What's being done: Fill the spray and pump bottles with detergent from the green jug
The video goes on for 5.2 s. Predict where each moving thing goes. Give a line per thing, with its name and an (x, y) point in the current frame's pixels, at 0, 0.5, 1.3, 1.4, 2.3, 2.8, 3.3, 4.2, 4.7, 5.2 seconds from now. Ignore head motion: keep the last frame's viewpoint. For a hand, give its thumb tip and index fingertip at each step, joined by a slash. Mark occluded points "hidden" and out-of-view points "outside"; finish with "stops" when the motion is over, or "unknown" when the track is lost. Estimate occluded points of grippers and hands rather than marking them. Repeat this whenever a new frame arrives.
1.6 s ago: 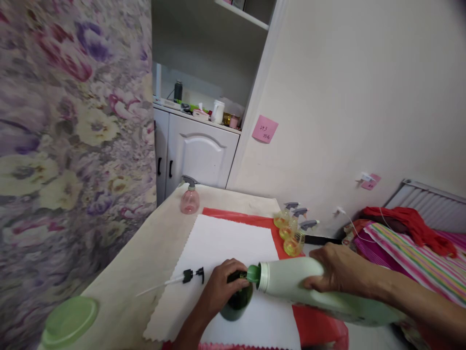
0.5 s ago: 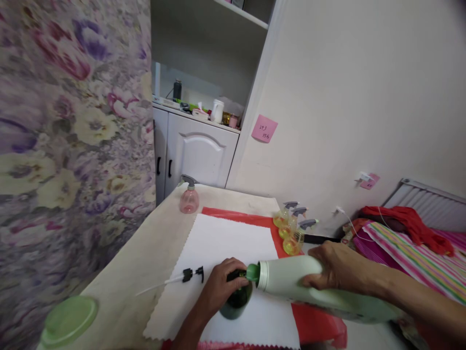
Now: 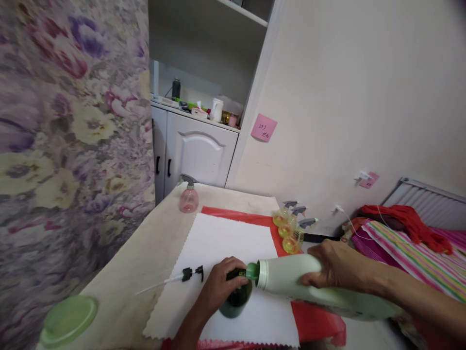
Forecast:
pale green detergent jug: (325, 286) (324, 292) (277, 245) (262, 233) (239, 224) stops
dark green round bottle: (236, 294) (235, 294) (237, 292) (238, 289) (234, 291) (237, 290) (255, 285) (261, 296) (260, 294) (268, 303)
black pump head with tube: (189, 273) (189, 273) (189, 273) (189, 273) (189, 273) (195, 275) (218, 270) (282, 256) (276, 277) (277, 277)
left hand: (246, 280)/(249, 274) (247, 280)/(249, 275) (243, 286)/(248, 272) (243, 286)/(248, 272) (222, 278)/(224, 265) (185, 282)/(191, 268) unknown
right hand: (303, 280)/(320, 275) (305, 284)/(318, 282) (292, 228)/(300, 246) (287, 217)/(285, 238) (265, 278)/(265, 270) (235, 324)/(241, 267) (254, 317)/(254, 266) (263, 324)/(261, 273) (259, 323)/(259, 270) (266, 335)/(262, 276)

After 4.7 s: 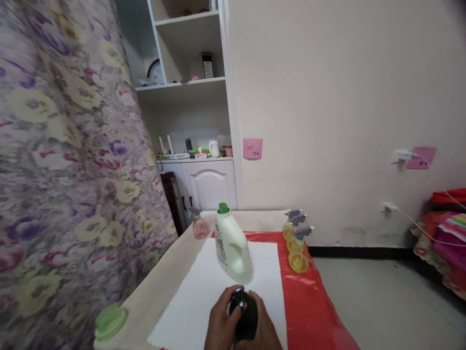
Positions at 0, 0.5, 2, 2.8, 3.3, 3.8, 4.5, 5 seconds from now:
dark green round bottle: (244, 317) (241, 327) (246, 336) (244, 329) (246, 329) (247, 333) (247, 330) (245, 333)
left hand: (245, 303)/(244, 289) (236, 303)/(237, 287) (237, 308)/(240, 294) (238, 306)/(234, 290) (242, 307)/(237, 287) (242, 309)/(239, 292) (242, 305)/(238, 295) (244, 313)/(242, 299)
right hand: (241, 349)/(249, 292) outside/(244, 297) outside/(244, 309) outside/(248, 301) outside/(247, 301) outside/(246, 305) outside/(248, 303) outside/(243, 308)

